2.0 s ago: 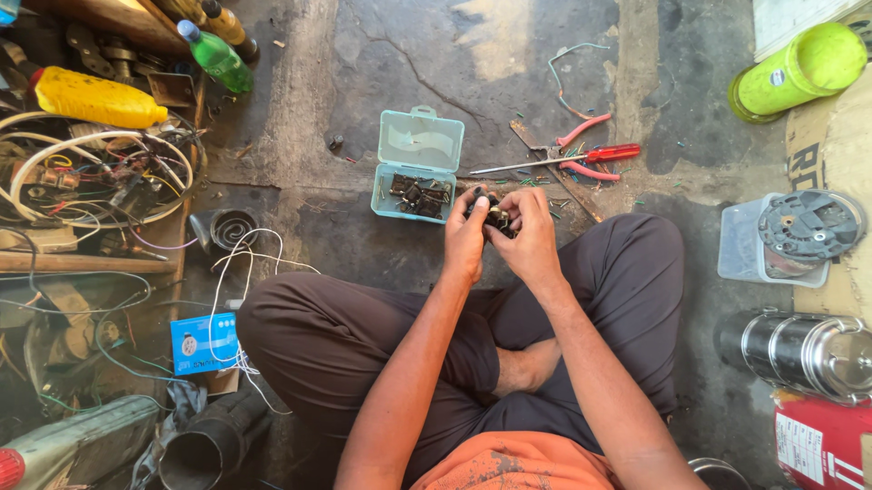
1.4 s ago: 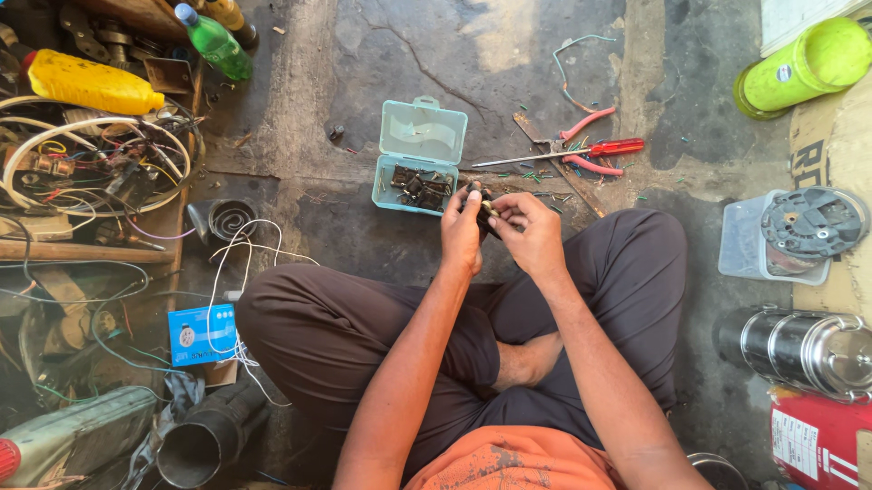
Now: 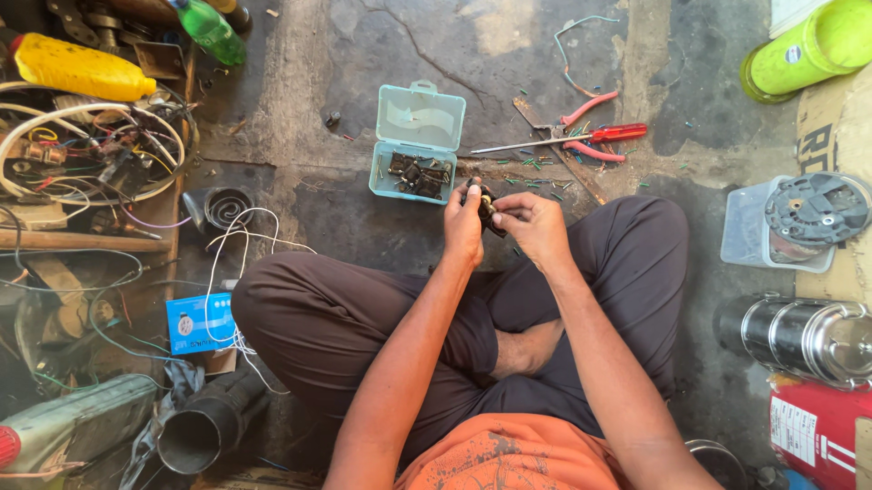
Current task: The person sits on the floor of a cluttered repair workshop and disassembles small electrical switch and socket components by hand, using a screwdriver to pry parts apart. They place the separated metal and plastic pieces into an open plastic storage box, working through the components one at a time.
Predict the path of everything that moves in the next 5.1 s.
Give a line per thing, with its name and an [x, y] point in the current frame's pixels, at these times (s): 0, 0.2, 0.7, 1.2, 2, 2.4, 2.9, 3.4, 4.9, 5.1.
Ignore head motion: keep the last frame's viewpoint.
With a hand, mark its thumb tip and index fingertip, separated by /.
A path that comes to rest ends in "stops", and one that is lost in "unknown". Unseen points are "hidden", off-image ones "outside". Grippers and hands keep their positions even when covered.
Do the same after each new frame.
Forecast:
black socket block with brass contacts: [482, 207] [483, 208] [486, 209] [484, 209] [497, 208] [491, 213] [496, 213] [497, 220] [515, 220] [542, 187]
left hand: [475, 179]/[480, 173] [475, 179]/[479, 173] [478, 179]/[483, 174] [474, 179]/[481, 176] [484, 183]/[492, 182] [479, 184]/[489, 185] [487, 188]/[495, 188] [495, 190]/[500, 191] [490, 198]/[507, 205] [506, 202]/[506, 210]
right hand: [494, 215]/[494, 200] [493, 213]/[492, 201] [497, 214]/[494, 204] [495, 211]/[496, 200] [505, 196]/[504, 183] [498, 207]/[497, 198] [499, 218]/[505, 206] [509, 219]/[510, 208] [520, 202]/[525, 194] [558, 182]/[562, 175]

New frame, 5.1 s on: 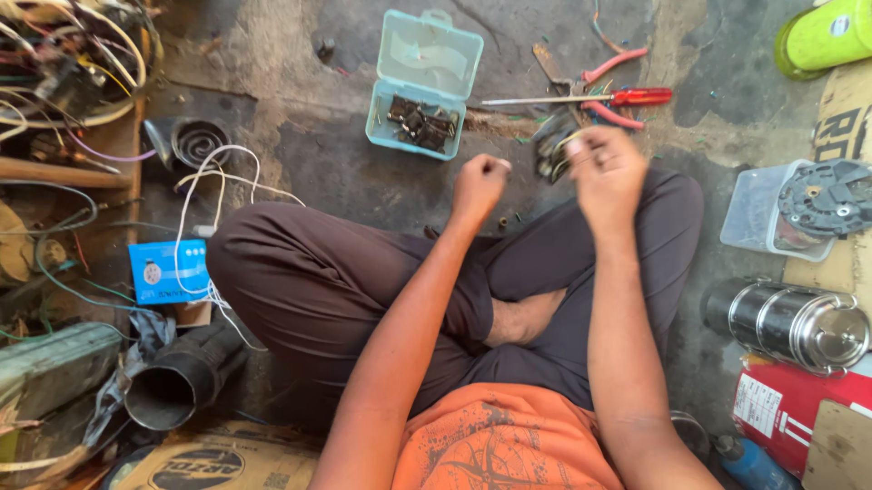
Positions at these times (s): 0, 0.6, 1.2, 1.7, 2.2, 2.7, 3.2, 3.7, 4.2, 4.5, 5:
black socket block with brass contacts: [555, 147] [569, 142] [570, 159] [538, 182] [539, 186] [548, 186] [533, 188] [559, 181] [602, 208] [538, 209] [529, 198]
left hand: [512, 161]/[509, 170] [479, 145]/[460, 150] [417, 111]/[399, 94] [519, 172]/[529, 161] [479, 155]/[504, 156] [425, 115]/[429, 109] [519, 158]/[535, 161] [573, 204]/[542, 165] [609, 229]/[590, 185] [518, 172]/[535, 167] [518, 162]/[531, 158]
right hand: [573, 144]/[578, 136] [597, 137]/[597, 133] [610, 145]/[589, 130] [562, 147]/[544, 142] [563, 145]/[542, 154] [576, 146]/[556, 153] [570, 132]/[564, 134] [590, 142]/[574, 144] [612, 211]/[630, 180] [540, 198]/[543, 171] [539, 197]/[542, 180]

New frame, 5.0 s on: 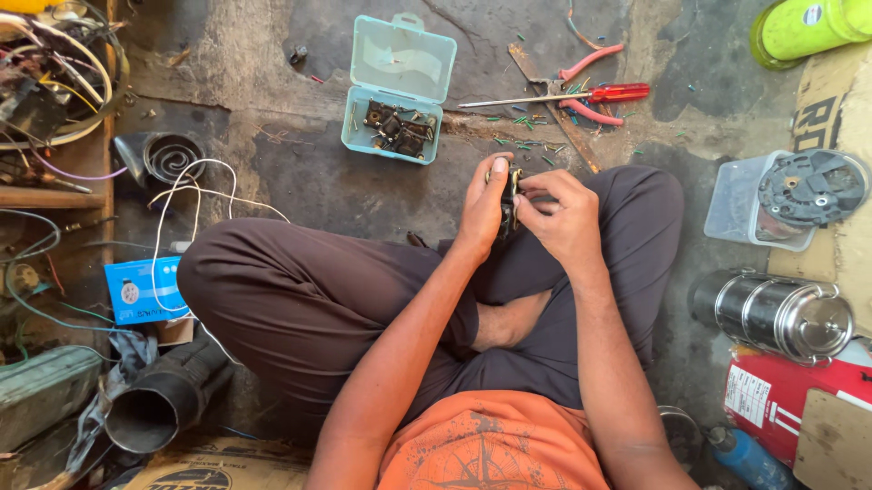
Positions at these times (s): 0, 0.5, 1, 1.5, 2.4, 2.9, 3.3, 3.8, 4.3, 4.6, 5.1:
left hand: [497, 162]/[511, 157] [486, 152]/[502, 148] [481, 151]/[506, 150] [481, 147]/[507, 144] [483, 147]/[509, 148] [489, 153]/[512, 154] [494, 152]/[511, 152] [510, 166]/[505, 152] [507, 163]/[500, 150] [509, 164]/[502, 151] [512, 172]/[508, 156]
right hand: [519, 197]/[521, 181] [508, 190]/[511, 180] [524, 180]/[526, 174] [506, 179]/[517, 164] [529, 170]/[525, 157] [512, 193]/[520, 164] [523, 181]/[530, 169] [529, 185]/[530, 174] [526, 181]/[524, 176] [533, 178]/[537, 159] [527, 171]/[527, 164]

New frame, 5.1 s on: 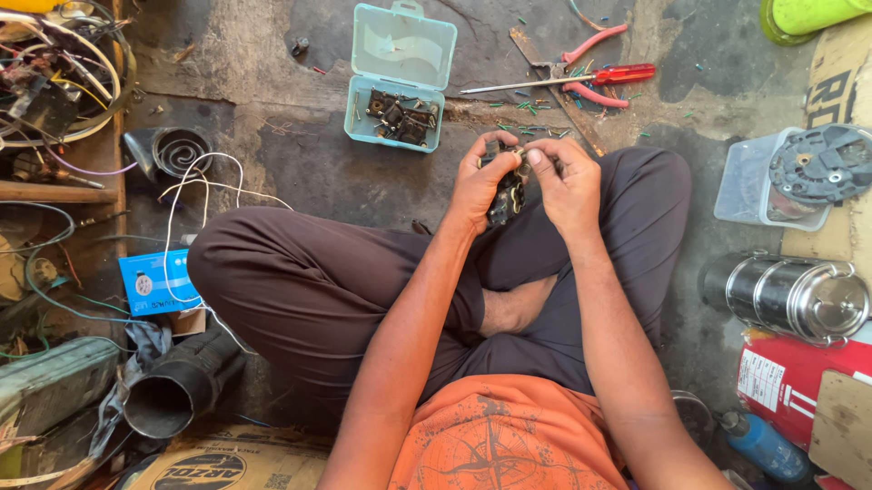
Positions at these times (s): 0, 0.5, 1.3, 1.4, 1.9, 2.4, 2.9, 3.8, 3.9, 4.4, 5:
left hand: [516, 156]/[512, 140] [514, 155]/[511, 139] [509, 144]/[509, 148] [506, 143]/[508, 146] [512, 156]/[506, 155] [514, 163]/[506, 156] [514, 160]/[506, 154] [507, 166]/[500, 151] [503, 161]/[499, 149] [500, 155]/[500, 152] [500, 155]/[492, 152]
right hand: [531, 155]/[531, 147] [553, 151]/[540, 146] [518, 164]/[514, 158] [514, 166]/[512, 158] [520, 157]/[520, 150] [528, 156]/[515, 150] [528, 153]/[515, 152] [524, 151]/[510, 158] [529, 147]/[514, 155] [502, 165]/[500, 155] [503, 161]/[506, 154]

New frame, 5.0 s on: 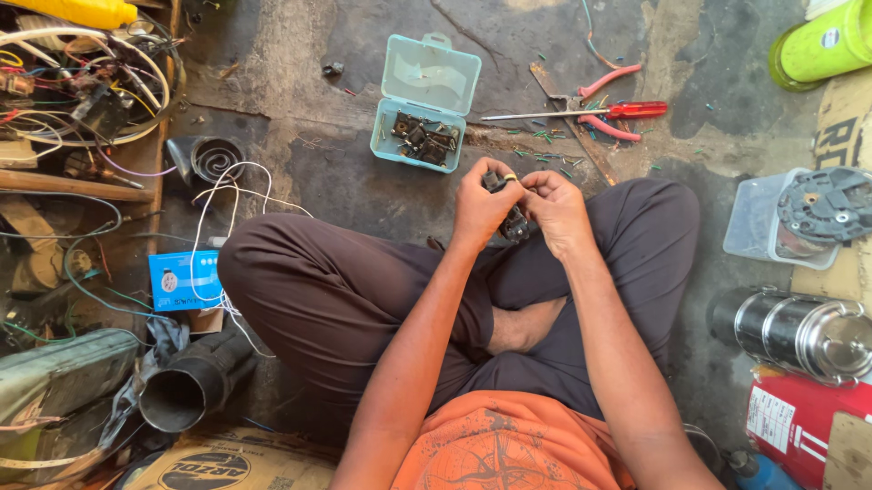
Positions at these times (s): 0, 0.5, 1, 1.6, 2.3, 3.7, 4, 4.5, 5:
black socket block with brass contacts: [507, 206] [514, 208] [505, 212] [490, 214] [507, 208] [497, 192] [487, 189] [471, 229] [445, 215]
small black plastic piece: [332, 69] [332, 69] [332, 69] [332, 69] [331, 68] [338, 19] stops
left hand: [516, 180]/[507, 177] [520, 185]/[512, 180] [511, 179]/[508, 179] [474, 181]/[467, 179] [498, 180]/[482, 181] [476, 167]/[473, 162] [469, 159]/[470, 153] [474, 210]/[466, 186] [429, 199]/[429, 175]
right hand: [517, 186]/[521, 180] [522, 191]/[526, 183] [529, 189]/[516, 183] [454, 132]/[451, 123] [334, 69]/[327, 59] [459, 122]/[456, 112] [531, 178]/[527, 172] [361, 235]/[356, 228] [325, 239]/[328, 233]

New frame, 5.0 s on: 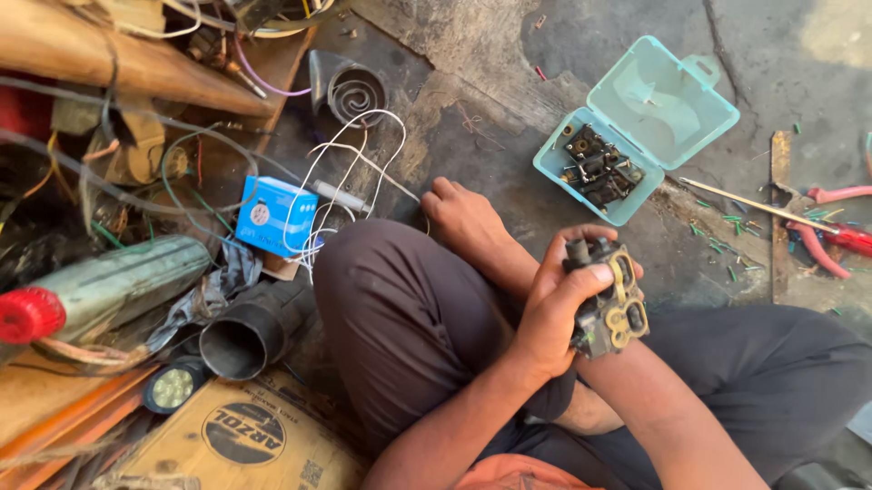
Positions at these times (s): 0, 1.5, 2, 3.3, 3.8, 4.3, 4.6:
black socket block with brass contacts: [606, 297] [609, 258] [615, 254] [630, 244] [608, 214] [623, 225] [624, 232]
red-handled screwdriver: [794, 218] [794, 218] [794, 218] [804, 213] [844, 343] [779, 437] [770, 436]
left hand: [599, 272]/[604, 234] [622, 222]/[612, 206] [614, 217]/[623, 210] [608, 211]/[650, 204] [582, 190]/[603, 194] [602, 211]/[623, 216] [605, 213]/[623, 220]
right hand: [429, 218]/[435, 213] [614, 314]/[631, 306] [636, 290]/[645, 261] [745, 211]/[762, 185] [782, 295]/[797, 257] [663, 339]/[648, 295] [656, 334]/[643, 293]

